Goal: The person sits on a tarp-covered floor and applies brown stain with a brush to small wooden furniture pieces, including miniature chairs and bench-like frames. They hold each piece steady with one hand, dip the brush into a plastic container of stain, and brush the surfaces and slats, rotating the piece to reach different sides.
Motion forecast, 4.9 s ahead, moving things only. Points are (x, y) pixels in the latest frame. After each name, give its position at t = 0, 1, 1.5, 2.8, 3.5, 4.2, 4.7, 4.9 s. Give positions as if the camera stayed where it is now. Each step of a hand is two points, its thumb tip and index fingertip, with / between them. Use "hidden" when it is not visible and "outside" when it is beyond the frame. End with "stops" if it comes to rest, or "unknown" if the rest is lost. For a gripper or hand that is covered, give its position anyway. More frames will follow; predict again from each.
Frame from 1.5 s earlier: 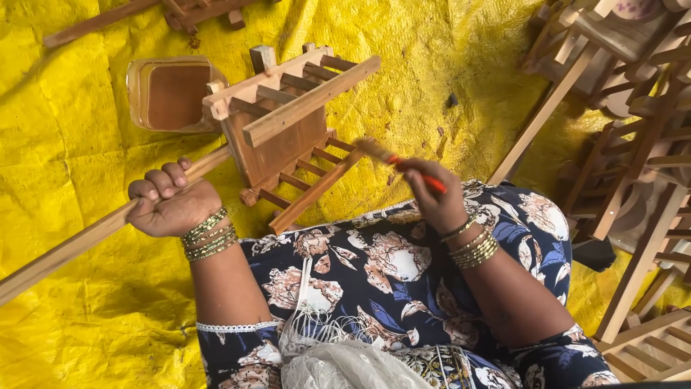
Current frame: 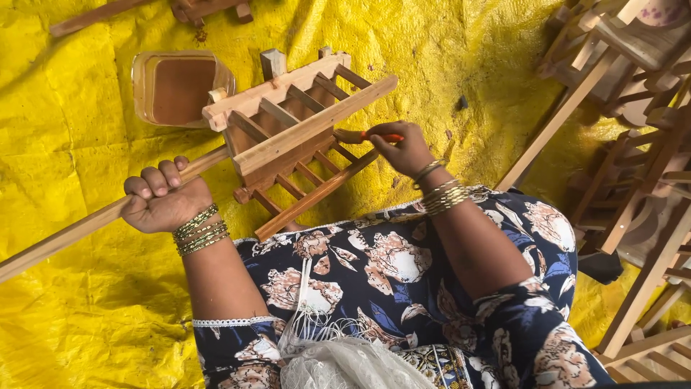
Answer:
small wooden cart with long pole: (286, 146) (285, 135) (283, 133) (283, 144) (259, 135) (268, 133) stops
paintbrush with orange-red handle: (367, 136) (377, 122) (322, 146) (169, 64) (193, 39) (225, 28) (221, 14) (208, 30)
left hand: (130, 195)/(148, 197) (137, 188)/(154, 190) (144, 190)/(159, 190) (196, 162)/(211, 173) (198, 166)/(212, 181) (196, 162)/(213, 175) stops
right hand: (373, 138)/(370, 133) (381, 136)/(380, 123) (330, 156)/(318, 146) (169, 65)/(166, 56) (197, 35)/(196, 23) (231, 23)/(229, 11) (230, 13)/(227, 3) (226, 33)/(208, 28)

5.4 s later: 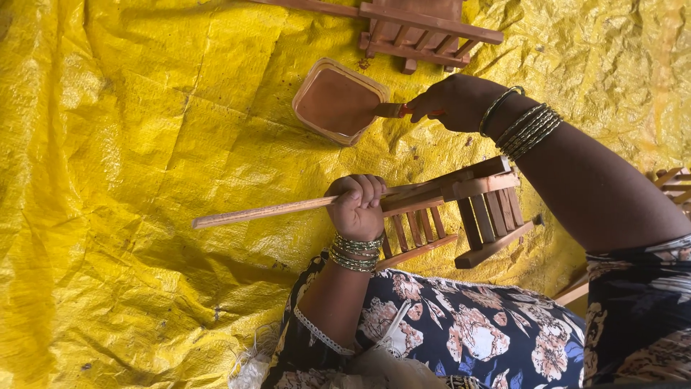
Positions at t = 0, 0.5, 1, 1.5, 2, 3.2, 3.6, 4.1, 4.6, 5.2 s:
small wooden cart with long pole: (443, 203) (435, 206) (436, 208) (432, 202) (437, 209) (442, 213) (445, 217) (451, 217) (448, 216) (442, 207)
paintbrush with orange-red handle: (407, 110) (436, 102) (540, 237) (513, 244) (505, 247) (522, 230) (490, 253) (511, 254) (531, 253) (529, 239)
left hand: (354, 190)/(356, 204) (334, 182)/(337, 199) (340, 182)/(340, 192) (328, 193)/(325, 200) (334, 204)/(326, 209) (338, 212)/(329, 214) (341, 209)/(333, 213) (352, 210)/(344, 214) (353, 211)/(343, 214) (338, 203)/(331, 209)
right hand: (433, 115)/(413, 116) (455, 113)/(445, 99) (570, 268)/(564, 255) (523, 272)/(524, 256) (511, 262)/(508, 249) (527, 247)/(521, 238) (505, 281)/(505, 270) (522, 278)/(519, 269) (541, 268)/(535, 259) (534, 252)/(530, 241)

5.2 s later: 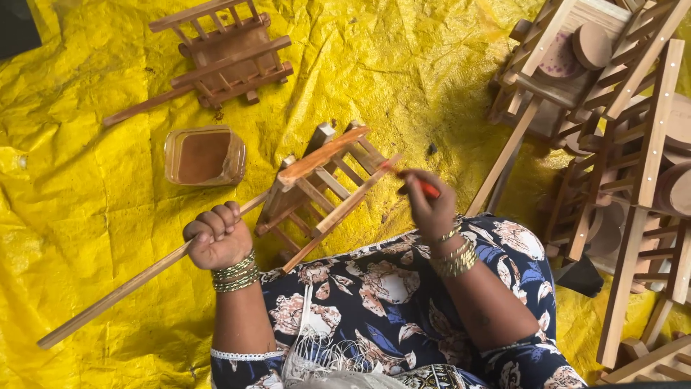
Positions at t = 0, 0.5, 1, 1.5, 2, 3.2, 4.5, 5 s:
small wooden cart with long pole: (311, 189) (312, 191) (313, 194) (320, 196) (321, 193) (326, 194) (322, 193) (320, 193)
paintbrush with orange-red handle: (397, 173) (399, 152) (407, 158) (411, 151) (427, 153) (401, 159) (408, 182) (382, 175)
right hand: (406, 181)/(401, 174) (408, 166)/(404, 160) (422, 166)/(416, 161) (428, 165)/(426, 158) (437, 160)/(433, 156) (423, 177)/(419, 171) (416, 202)/(414, 192) (399, 190)/(395, 178)

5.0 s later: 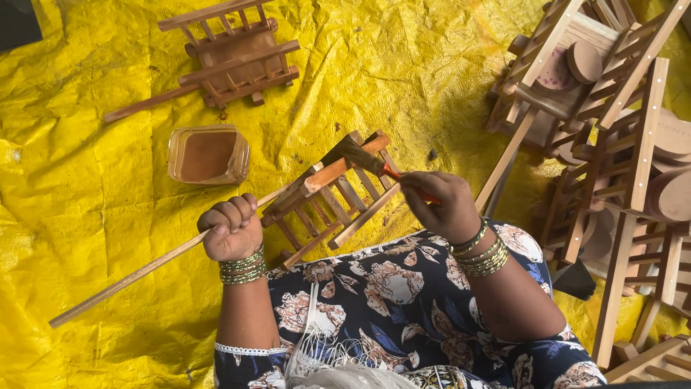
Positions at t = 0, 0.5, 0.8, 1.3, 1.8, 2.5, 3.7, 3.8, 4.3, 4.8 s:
paintbrush with orange-red handle: (391, 174) (383, 168) (409, 156) (380, 193) (379, 198) (399, 182) (384, 202) (392, 201) (378, 200) (375, 202)
right hand: (407, 189)/(404, 177) (396, 189)/(394, 180) (424, 176)/(422, 163) (412, 206)/(403, 201) (406, 210)/(400, 204) (423, 192)/(416, 188) (402, 217)/(397, 212) (408, 219)/(403, 212) (400, 219)/(394, 212) (399, 222)/(393, 216)

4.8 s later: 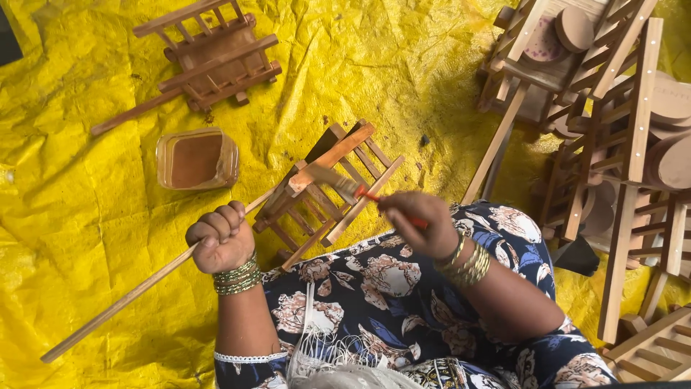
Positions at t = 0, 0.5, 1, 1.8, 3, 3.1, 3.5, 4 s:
small wooden cart with long pole: (318, 189) (316, 185) (315, 184) (308, 177) (301, 181) (299, 182) (297, 188) (293, 170)
paintbrush with orange-red handle: (365, 194) (378, 181) (366, 204) (345, 180) (337, 171) (326, 168) (334, 178) (343, 192)
left hand: (211, 238)/(213, 242) (208, 236)/(213, 242) (236, 216)/(238, 227) (285, 179)/(291, 183) (288, 190)/(294, 195) (287, 205)/(294, 198) (275, 219)/(287, 195) (262, 201)/(278, 183)
right hand: (391, 213)/(385, 207) (398, 194)/(390, 190) (386, 225)/(380, 210) (353, 213)/(350, 191) (351, 208)/(348, 185) (339, 208)/(334, 185) (354, 204)/(346, 184) (369, 211)/(372, 210)

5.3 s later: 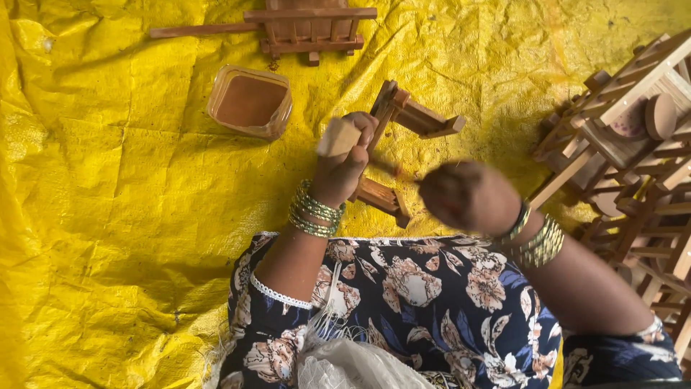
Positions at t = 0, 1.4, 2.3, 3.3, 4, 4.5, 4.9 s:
small wooden cart with long pole: (378, 135) (383, 124) (389, 126) (416, 139) (400, 163) (393, 173) (394, 165)
paintbrush with orange-red handle: (399, 173) (419, 217) (430, 212) (418, 236) (406, 205) (424, 182) (434, 121)
left hand: (356, 155)/(364, 145) (475, 117)/(462, 126) (485, 122)/(469, 128) (432, 109)/(423, 102) (343, 225)/(366, 198) (366, 255)/(378, 226) (378, 263)/(383, 238)
right hand: (419, 205)/(420, 200) (431, 254)/(448, 248) (433, 247)/(455, 248) (437, 265)/(434, 259) (423, 230)/(417, 213) (442, 214)/(443, 213) (446, 111)/(447, 103)

